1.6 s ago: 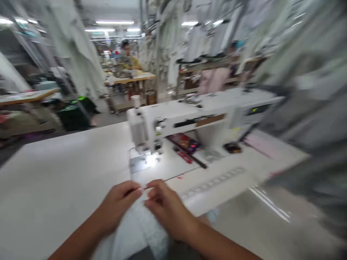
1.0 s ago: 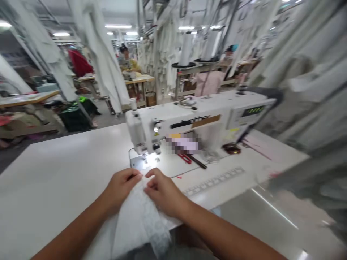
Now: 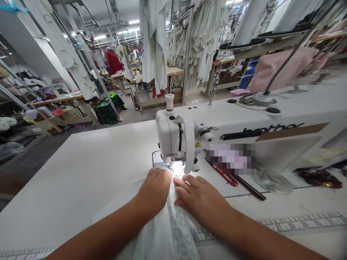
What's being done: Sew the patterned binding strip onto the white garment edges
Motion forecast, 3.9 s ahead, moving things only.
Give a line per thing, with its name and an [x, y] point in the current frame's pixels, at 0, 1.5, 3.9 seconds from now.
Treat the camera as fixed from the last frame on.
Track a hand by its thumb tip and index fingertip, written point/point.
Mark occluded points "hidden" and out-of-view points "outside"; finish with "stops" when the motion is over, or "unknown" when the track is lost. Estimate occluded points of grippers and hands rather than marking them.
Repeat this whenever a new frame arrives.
white garment with patterned binding strip: [163, 230] [165, 218] outside
left hand: [164, 181]/[171, 184] [165, 179]/[171, 181] outside
right hand: [176, 197]/[179, 196] [179, 193]/[173, 186] outside

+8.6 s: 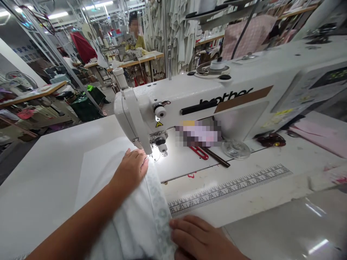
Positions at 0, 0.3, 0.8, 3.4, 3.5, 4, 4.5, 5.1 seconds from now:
white garment with patterned binding strip: [133, 213] [116, 207] [115, 204] [110, 246] [110, 240] [108, 230] [108, 238] [110, 225]
left hand: [145, 160]/[148, 159] [162, 198]/[159, 178] [164, 214]/[166, 198] outside outside outside outside outside
right hand: [177, 246]/[172, 249] [176, 246]/[174, 255] [179, 256]/[171, 255] outside outside outside outside outside

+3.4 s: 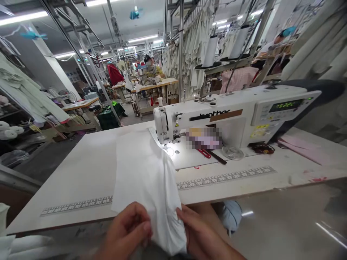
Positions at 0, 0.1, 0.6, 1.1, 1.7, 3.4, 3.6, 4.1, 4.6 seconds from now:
white garment with patterned binding strip: [149, 184] [147, 184] [145, 182] [147, 182] [146, 179] [149, 171] [149, 169] [152, 172] [150, 170]
left hand: [150, 221]/[149, 221] [157, 219]/[157, 218] [161, 222]/[166, 227] [161, 222]/[167, 221] [162, 211]/[166, 218] [188, 184]/[183, 194] [189, 189]/[190, 195] [200, 203]/[197, 209] [195, 196]/[194, 204]
right hand: [176, 207]/[164, 203] [174, 209]/[162, 212] [165, 217]/[159, 216] [166, 212]/[159, 215] [172, 207]/[161, 208] [196, 187]/[193, 180] [196, 196]/[194, 192] [195, 214]/[197, 212] [195, 208]/[197, 208]

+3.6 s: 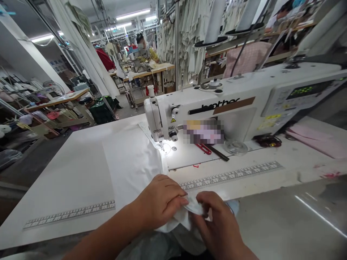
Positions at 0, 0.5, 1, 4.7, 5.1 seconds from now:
left hand: [188, 200]/[189, 205] [201, 220]/[198, 225] [195, 212]/[195, 219] [175, 189]/[178, 181] [175, 194]/[178, 194]
right hand: [196, 204]/[193, 199] [195, 228]/[198, 225] [196, 221]/[198, 220] [190, 195]/[180, 195] [188, 201]/[178, 196]

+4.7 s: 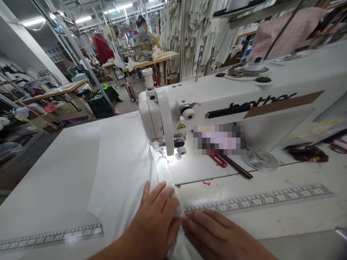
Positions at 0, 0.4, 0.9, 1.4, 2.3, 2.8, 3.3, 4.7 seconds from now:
white garment with patterned binding strip: [130, 188] [131, 187] [129, 164] [129, 160] [132, 157] [131, 158] [133, 165] [135, 174]
left hand: [178, 219]/[182, 207] [178, 231]/[183, 228] [161, 185]/[170, 182] [160, 165]/[163, 167] [158, 160]/[159, 163] [158, 158]/[157, 162] [157, 157]/[158, 160] [157, 170]/[159, 176]
right hand: [201, 243]/[184, 231] [197, 245]/[181, 227] [180, 198]/[168, 184] [175, 175]/[165, 171] [176, 172]/[166, 165] [174, 183]/[164, 171] unknown

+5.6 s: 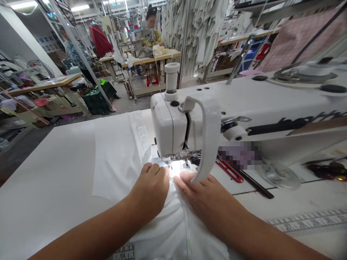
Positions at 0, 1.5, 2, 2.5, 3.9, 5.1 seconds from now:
white garment with patterned binding strip: [138, 184] [150, 193] [150, 194] [150, 195] [146, 191] [143, 185]
left hand: [158, 184]/[163, 191] [165, 184]/[174, 180] [165, 182]/[173, 175] [166, 179]/[171, 180] [166, 175]/[173, 170] [163, 174]/[170, 169]
right hand: [199, 200]/[177, 180] [184, 167]/[193, 176] unknown

